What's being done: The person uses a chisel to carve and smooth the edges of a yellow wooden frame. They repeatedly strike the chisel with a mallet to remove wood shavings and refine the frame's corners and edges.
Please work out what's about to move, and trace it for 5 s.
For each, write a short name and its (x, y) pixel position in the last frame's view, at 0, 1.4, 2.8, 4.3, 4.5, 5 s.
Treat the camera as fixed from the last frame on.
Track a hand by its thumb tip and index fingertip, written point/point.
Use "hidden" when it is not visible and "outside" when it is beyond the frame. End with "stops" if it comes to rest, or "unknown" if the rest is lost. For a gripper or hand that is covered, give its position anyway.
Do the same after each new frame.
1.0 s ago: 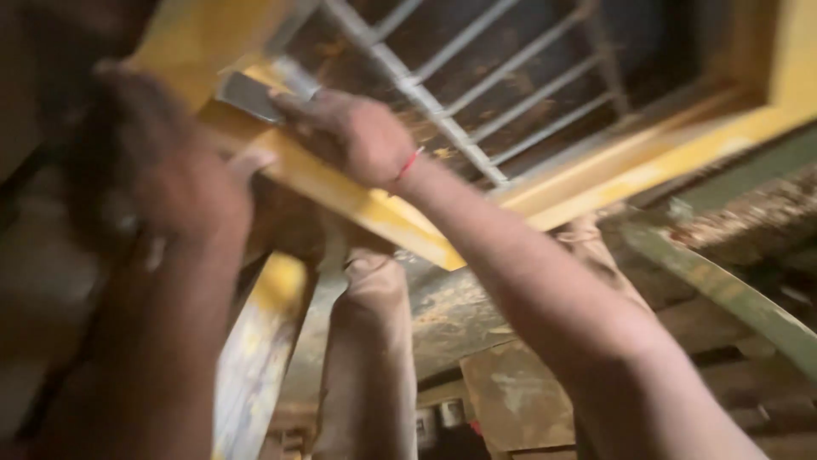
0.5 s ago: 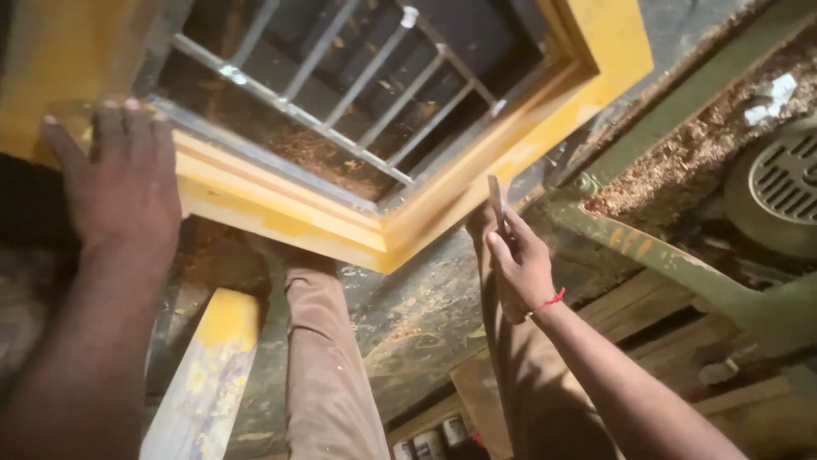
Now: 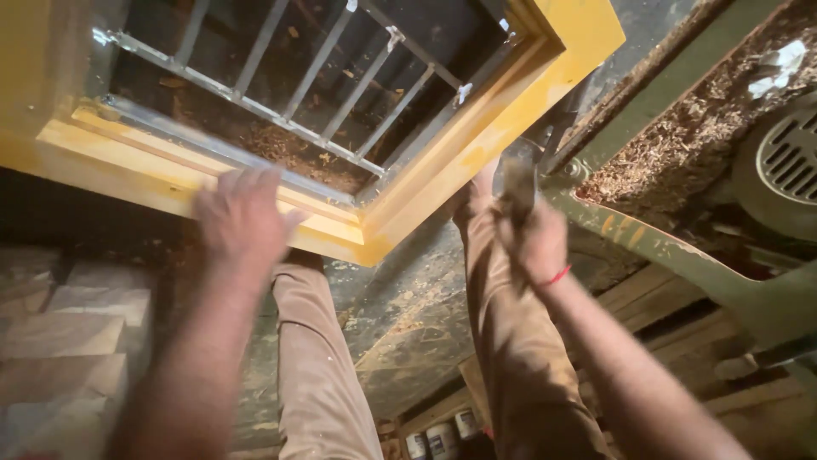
yellow wooden frame with metal grille: (313, 77) (314, 83) (348, 110) stops
wide chisel with wooden handle: (520, 198) hidden (434, 259) (482, 230) (465, 229) (461, 206)
left hand: (273, 205)/(239, 168) (238, 99)/(198, 44) (428, 213)/(438, 228) (473, 229)/(438, 194) (471, 223)/(447, 193) (476, 206)/(464, 182)
right hand: (496, 207)/(506, 191) (485, 101)/(515, 77) (450, 268)/(440, 234) (495, 248)/(487, 210) (461, 245)/(457, 211) (451, 228)/(445, 212)

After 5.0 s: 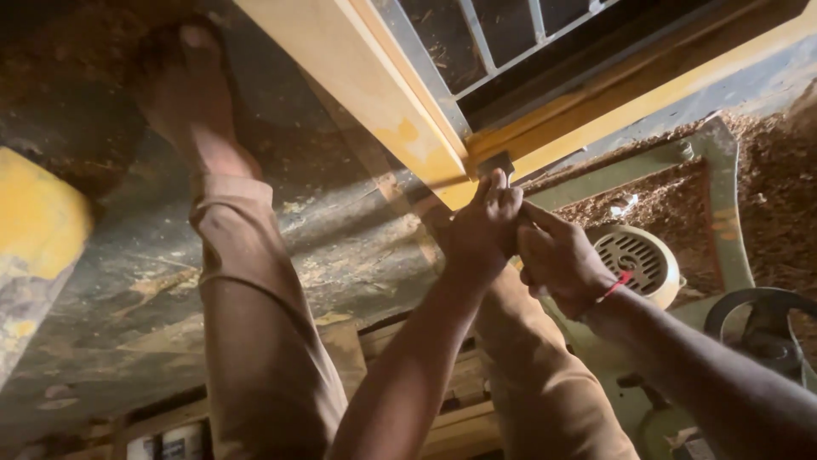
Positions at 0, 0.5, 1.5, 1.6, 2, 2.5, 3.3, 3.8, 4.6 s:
wide chisel with wooden handle: (513, 211) (510, 212) (597, 214) (639, 189) (654, 166) (651, 179) (495, 227) outside (620, 23)
left hand: (510, 217)/(510, 187) (507, 212)/(504, 188) (532, 198)/(526, 155) (533, 198)/(531, 149) (645, 262)/(703, 217) (660, 226)/(674, 219) (555, 195)/(536, 167) unknown
right hand: (522, 232)/(503, 210) (528, 233)/(508, 216) (605, 223)/(591, 190) (653, 224)/(626, 190) (670, 198)/(644, 162) (613, 129)/(629, 112) (494, 185)/(487, 161) (553, 126)/(545, 113) (585, 38)/(601, 29)

